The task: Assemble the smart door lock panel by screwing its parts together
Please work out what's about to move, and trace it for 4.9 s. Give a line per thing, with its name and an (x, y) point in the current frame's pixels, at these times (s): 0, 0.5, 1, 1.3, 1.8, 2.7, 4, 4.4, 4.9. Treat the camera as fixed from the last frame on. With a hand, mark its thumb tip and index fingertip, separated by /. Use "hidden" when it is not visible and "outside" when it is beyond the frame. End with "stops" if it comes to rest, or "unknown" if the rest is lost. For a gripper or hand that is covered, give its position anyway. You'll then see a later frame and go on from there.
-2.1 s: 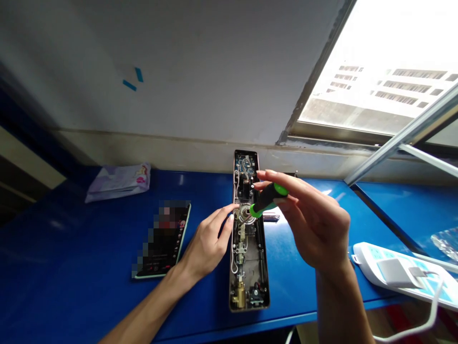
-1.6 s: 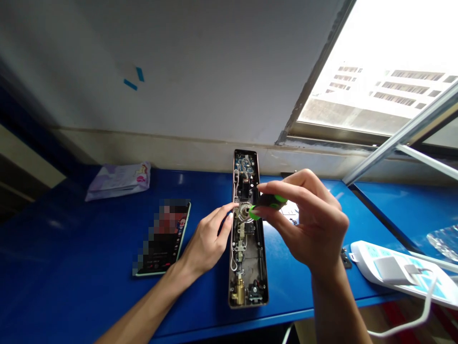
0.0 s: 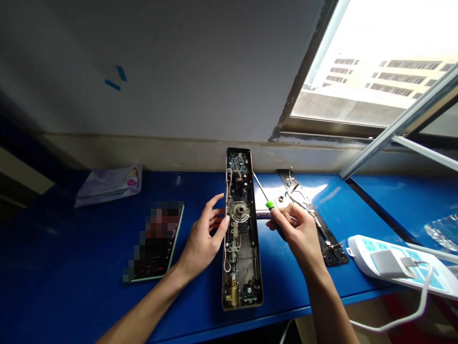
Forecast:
green and black screwdriver: (271, 206) (263, 222) (264, 229) (266, 232) (264, 237) stops
small brass plate: (282, 199) (282, 199) (282, 199) (282, 199) (284, 202) (259, 210) hidden hidden hidden
white wrapped cable: (299, 199) (299, 199) (299, 199) (299, 199) (299, 199) (299, 199) (299, 199) (292, 193) (305, 184)
left hand: (228, 218)/(224, 197) (230, 221)/(230, 200) (230, 225)/(235, 204) (227, 222)/(234, 201) (276, 222)/(280, 221) (224, 208)/(235, 201) (269, 208)/(275, 208) (279, 204)/(279, 204) (281, 191)/(293, 175)
right hand: (271, 207)/(289, 225) (262, 224)/(270, 233) (262, 228)/(268, 232) (259, 225)/(271, 231) (276, 198)/(279, 191) (261, 204)/(258, 196) (283, 199)/(281, 196) (286, 201)/(288, 197) (303, 194)/(298, 194)

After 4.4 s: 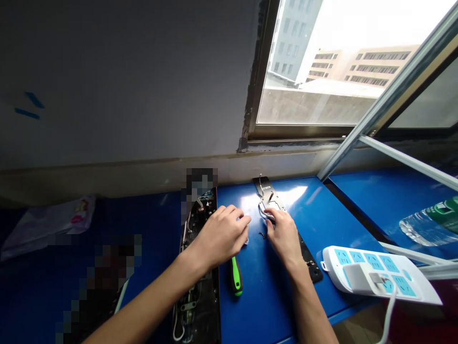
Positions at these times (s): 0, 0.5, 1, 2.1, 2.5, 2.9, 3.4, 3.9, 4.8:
white wrapped cable: (264, 210) (260, 215) (206, 256) (266, 206) (255, 215) (248, 225) (251, 222) (244, 225) (234, 238)
left hand: (247, 227)/(248, 226) (244, 217)/(255, 198) (215, 225)/(232, 212) (184, 211)/(186, 193) (196, 220)/(191, 198) (198, 219)/(193, 197) (200, 213)/(195, 192) (205, 211)/(205, 201) (207, 214)/(203, 202)
right hand: (261, 217)/(264, 212) (265, 220)/(261, 220) (238, 203)/(225, 177) (215, 195)/(215, 194) (210, 197)/(210, 199) (210, 201)/(207, 206) (214, 198)/(211, 200) (220, 195)/(212, 194) (221, 201)/(211, 204)

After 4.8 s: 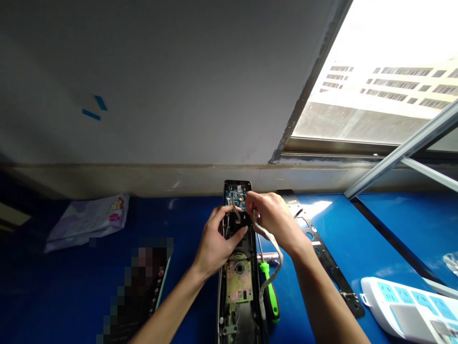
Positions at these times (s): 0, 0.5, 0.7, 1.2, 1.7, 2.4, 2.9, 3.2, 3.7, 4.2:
white wrapped cable: (279, 256) (279, 257) (281, 255) (272, 274) (272, 274) (282, 314) (245, 228) (235, 217) (232, 225) (261, 282)
long black back plate: (319, 250) (319, 250) (319, 250) (319, 250) (316, 245) (315, 242) (303, 240) (286, 245) (276, 255) (254, 262)
left hand: (245, 225)/(240, 212) (245, 225)/(242, 213) (245, 225)/(242, 214) (244, 223)/(230, 199) (323, 261)/(321, 262) (304, 273)/(292, 272) (238, 222)/(230, 233) (213, 203)/(212, 217) (209, 206)/(216, 218) (201, 225)/(224, 227)
right hand: (259, 213)/(249, 215) (250, 216)/(249, 220) (250, 219)/(247, 217) (261, 217)/(247, 208) (321, 257)/(327, 240) (318, 246)/(321, 248) (316, 255)/(308, 248) (301, 265)/(294, 257) (291, 274)/(285, 266) (269, 280)/(267, 274)

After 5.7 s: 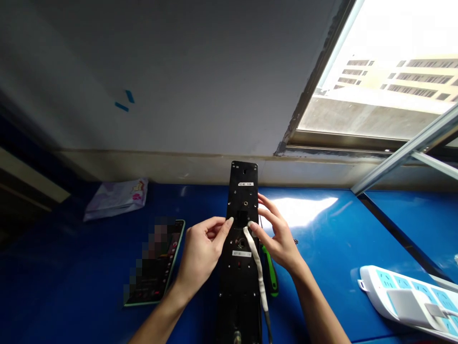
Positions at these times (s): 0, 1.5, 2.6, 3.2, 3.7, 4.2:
green and black screwdriver: (270, 269) (270, 269) (270, 269) (270, 269) (270, 269) (269, 257)
left hand: (235, 219)/(236, 226) (234, 223)/(226, 209) (237, 222)/(240, 217) (238, 224)/(238, 217) (239, 223)/(239, 217) (237, 220)/(236, 212)
right hand: (250, 224)/(246, 213) (251, 224)/(265, 194) (254, 221)/(256, 200) (253, 222)/(255, 200) (251, 222)/(253, 200) (262, 261)/(275, 259)

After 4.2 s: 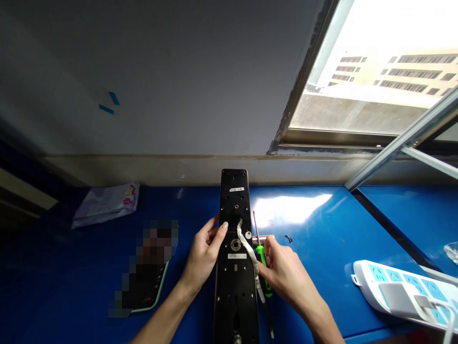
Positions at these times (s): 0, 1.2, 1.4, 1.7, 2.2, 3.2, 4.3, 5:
green and black screwdriver: (262, 258) (360, 229) (359, 227) (356, 227) (355, 226) (349, 229) (395, 209) (232, 154)
small black screw: hidden hidden hidden hidden (293, 238) (293, 239) (279, 218) (224, 204)
left hand: (229, 222)/(229, 213) (283, 242)/(288, 243) (284, 244)/(288, 244) (285, 244)/(288, 244) (286, 242)/(287, 244) (286, 242)/(290, 243) (278, 221)/(275, 225) (226, 205)/(227, 205)
right hand: (257, 261)/(268, 260) (333, 220)/(340, 218) (331, 220)/(338, 217) (330, 219)/(338, 218) (330, 219)/(336, 216) (325, 223)/(332, 221) (352, 196)/(381, 191) (253, 177)/(278, 120)

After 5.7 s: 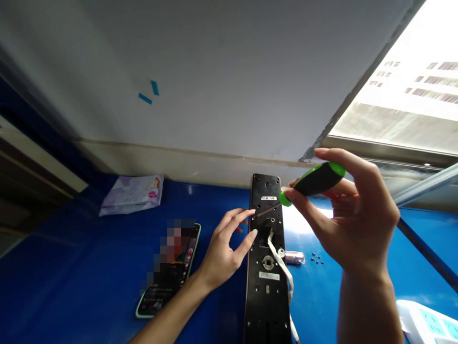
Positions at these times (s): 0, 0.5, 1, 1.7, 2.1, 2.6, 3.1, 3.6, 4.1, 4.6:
green and black screwdriver: (302, 187) (287, 192) (287, 194) (293, 200) (290, 200) (292, 192) (293, 198) (291, 202) (293, 198) (282, 203)
small black screw: (255, 217) (252, 219) (256, 225) (261, 230) (262, 229) (261, 225) (263, 228) (263, 228) (261, 226) (260, 230)
left hand: (252, 231)/(255, 214) (255, 234)/(256, 213) (258, 234)/(253, 211) (258, 235)/(248, 206) stops
right hand: (286, 194)/(313, 153) (289, 195)/(296, 156) (308, 186)/(298, 154) (302, 190)/(306, 167) (296, 192)/(296, 166) (318, 184)/(306, 152) (305, 194)/(310, 164) (286, 199)/(298, 176) (285, 195)/(294, 171) (273, 202)/(278, 173)

